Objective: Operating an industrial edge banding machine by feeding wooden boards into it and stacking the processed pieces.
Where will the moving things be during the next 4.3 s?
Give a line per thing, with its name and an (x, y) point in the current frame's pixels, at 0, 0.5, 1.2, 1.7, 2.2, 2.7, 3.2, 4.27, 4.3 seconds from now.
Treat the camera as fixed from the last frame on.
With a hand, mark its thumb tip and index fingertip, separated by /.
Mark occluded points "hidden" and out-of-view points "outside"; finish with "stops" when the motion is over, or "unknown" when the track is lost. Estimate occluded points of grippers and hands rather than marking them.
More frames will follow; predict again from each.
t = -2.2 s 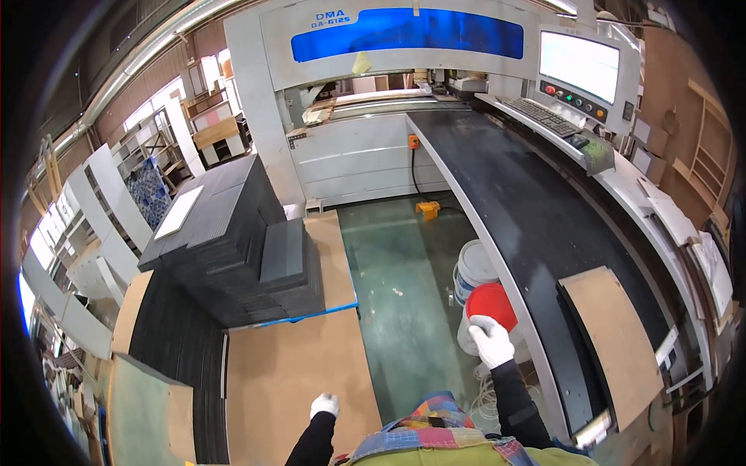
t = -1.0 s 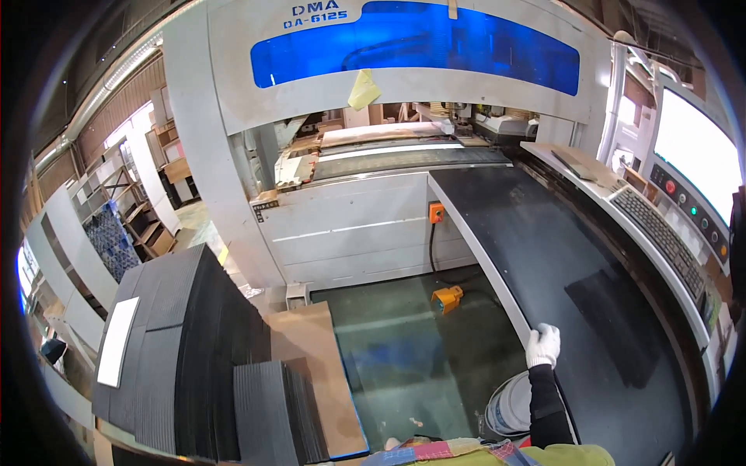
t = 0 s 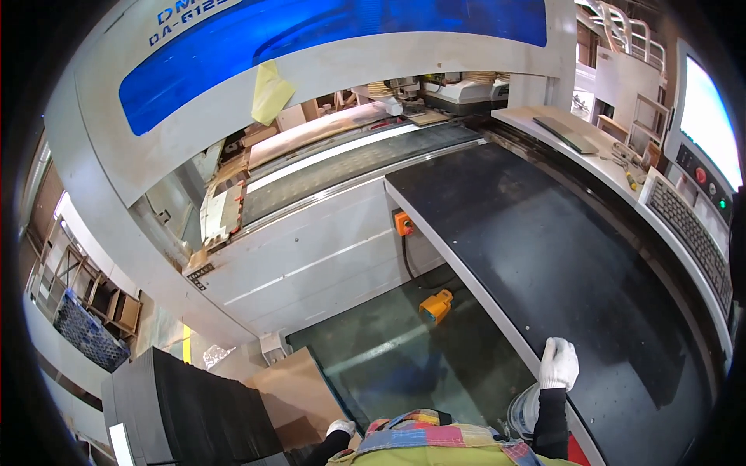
left hand: (352, 425)/(349, 427) (376, 393)/(369, 389) (374, 398)/(369, 402) (372, 401)/(367, 404) unknown

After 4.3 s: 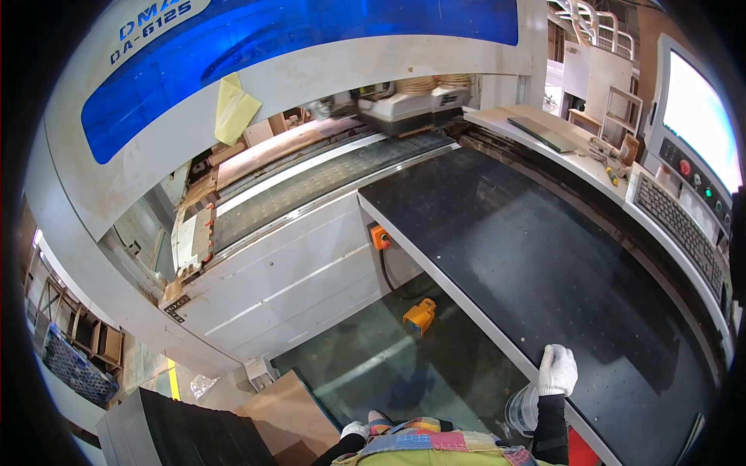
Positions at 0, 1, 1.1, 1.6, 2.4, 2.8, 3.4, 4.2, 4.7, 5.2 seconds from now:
tan wooden board: (403, 126) (403, 126) (403, 126) (403, 126) (527, 184) (618, 269) (664, 388) stops
left hand: (368, 424)/(363, 430) (371, 418)/(365, 420) (379, 403)/(371, 401) (445, 231)/(447, 221) (456, 185)/(455, 178) (525, 291)/(538, 280) (562, 421)/(575, 406) outside outside outside
right hand: (551, 349)/(553, 349) (548, 349)/(551, 349) (546, 348)/(551, 344) (533, 299)/(534, 298) (551, 240)/(558, 253) (626, 361)/(640, 362) unknown

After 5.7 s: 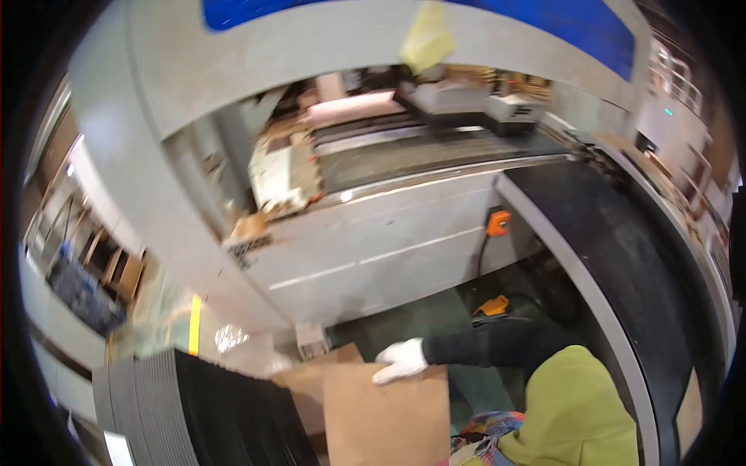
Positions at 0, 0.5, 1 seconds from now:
tan board with a dark gray ribbed face: (386, 419) (594, 183) (582, 129)
left hand: outside (425, 257)/(430, 263) (543, 158)/(546, 160)
right hand: (377, 384)/(384, 366) (632, 278)/(609, 265) (602, 194)/(602, 189)

